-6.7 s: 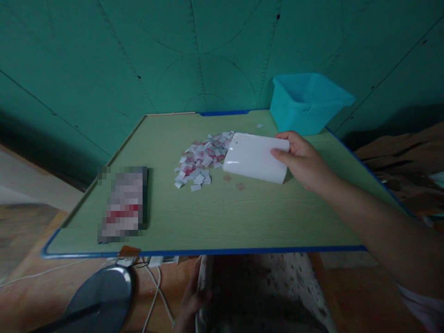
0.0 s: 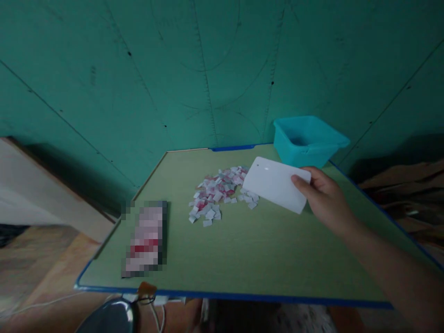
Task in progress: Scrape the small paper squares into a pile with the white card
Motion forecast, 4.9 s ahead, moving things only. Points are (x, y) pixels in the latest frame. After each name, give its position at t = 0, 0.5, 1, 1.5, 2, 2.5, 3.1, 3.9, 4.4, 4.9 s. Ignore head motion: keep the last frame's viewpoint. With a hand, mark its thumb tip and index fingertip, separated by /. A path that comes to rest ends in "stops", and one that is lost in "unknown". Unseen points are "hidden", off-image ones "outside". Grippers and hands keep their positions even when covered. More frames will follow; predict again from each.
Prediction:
white plastic card: (276, 184) (287, 190) (287, 188) (283, 187) (279, 193) (271, 200) (268, 202) (261, 263) (270, 176) (285, 180)
right hand: (291, 178)/(291, 177) (295, 178)/(295, 179) (297, 176)/(297, 177) (294, 176)/(294, 175) (289, 184)/(288, 184) (284, 195)/(282, 193) (282, 197)/(282, 194) (279, 248)/(279, 247) (289, 184)/(290, 179) (299, 186)/(300, 178)

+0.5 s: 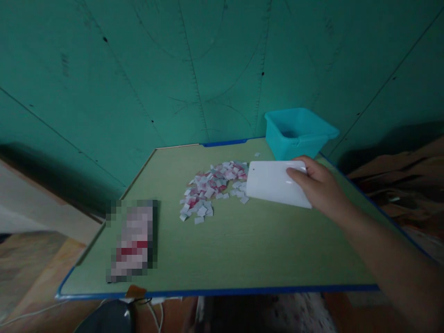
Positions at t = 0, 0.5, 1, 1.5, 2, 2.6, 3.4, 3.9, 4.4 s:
white plastic card: (279, 182) (278, 179) (274, 179) (271, 185) (263, 193) (260, 195) (253, 256) (261, 169) (277, 172)
patterned fabric bin: hidden (271, 329) outside outside outside outside outside stops
right hand: (286, 169)/(286, 170) (288, 167)/(288, 169) (285, 167)/(285, 167) (280, 176)/(280, 176) (275, 187)/(273, 185) (274, 189)/(273, 187) (271, 240)/(271, 239) (280, 176)/(281, 171) (290, 177)/(291, 169)

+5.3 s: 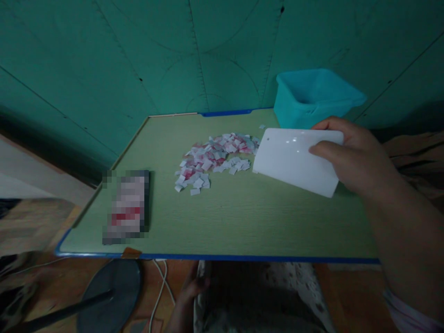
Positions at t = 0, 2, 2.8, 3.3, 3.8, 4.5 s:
white plastic card: (298, 160) (263, 189) (248, 204) (241, 226) (237, 229) (290, 132)
right hand: (312, 147)/(308, 142) (280, 184)/(275, 179) (264, 197)/(259, 191) (255, 215)/(250, 208) (254, 221)/(247, 214) (311, 140)/(322, 127)

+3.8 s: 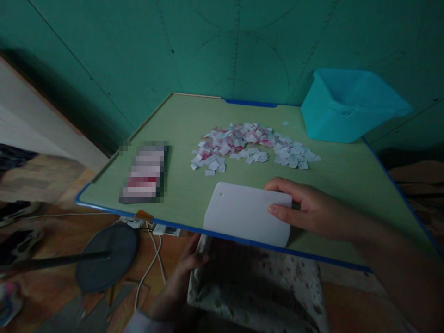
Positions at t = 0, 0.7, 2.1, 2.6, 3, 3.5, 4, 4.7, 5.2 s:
white plastic card: (249, 214) (327, 127) (320, 154) (299, 155) (283, 164) (280, 167) (260, 195) (255, 213) (295, 144)
patterned fabric bin: (257, 283) (255, 284) (249, 289) (248, 288) (250, 286) (256, 290) (259, 286) stops
left hand: (207, 257)/(207, 229) (209, 253)/(212, 230) (206, 251)/(197, 244) (204, 252)/(202, 239) (203, 253)/(204, 236) (204, 256)/(204, 238) (207, 256)/(210, 234) stops
right hand: (269, 209)/(262, 202) (349, 138)/(366, 126) (334, 140)/(337, 136) (314, 149)/(317, 149) (300, 162)/(301, 160) (295, 163)/(296, 162) (276, 192)/(279, 192) (273, 208)/(276, 209) (311, 155)/(312, 151)

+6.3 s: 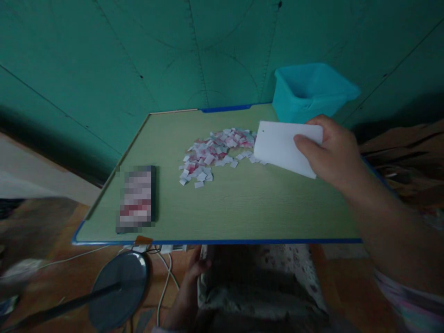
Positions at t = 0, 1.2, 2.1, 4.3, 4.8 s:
white plastic card: (288, 147) (288, 139) (267, 147) (276, 144) (275, 149)
right hand: (298, 135)/(300, 132) (296, 133)/(298, 129) (278, 148)/(276, 142) (287, 142)/(287, 137) (285, 145)/(284, 141)

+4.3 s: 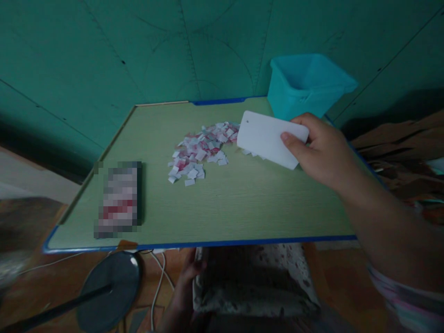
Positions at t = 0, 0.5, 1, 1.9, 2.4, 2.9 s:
white plastic card: (272, 139) (271, 144) (275, 150) (259, 152) (252, 164) (236, 195)
patterned fabric bin: (253, 281) (253, 281) (253, 281) (255, 275) (249, 256) (244, 256)
small brown paper square: hidden (240, 158) (236, 168) (232, 174) (229, 194) (224, 218)
left hand: (203, 261)/(198, 250) (202, 261)/(197, 251) (203, 261)/(198, 249) (203, 262)/(201, 245) (199, 257)/(196, 248) (191, 256)/(184, 255)
right hand: (283, 136)/(284, 131) (282, 140)/(280, 136) (285, 139)/(287, 140) (273, 145)/(273, 146) (265, 153)/(264, 156) (249, 181)/(250, 187)

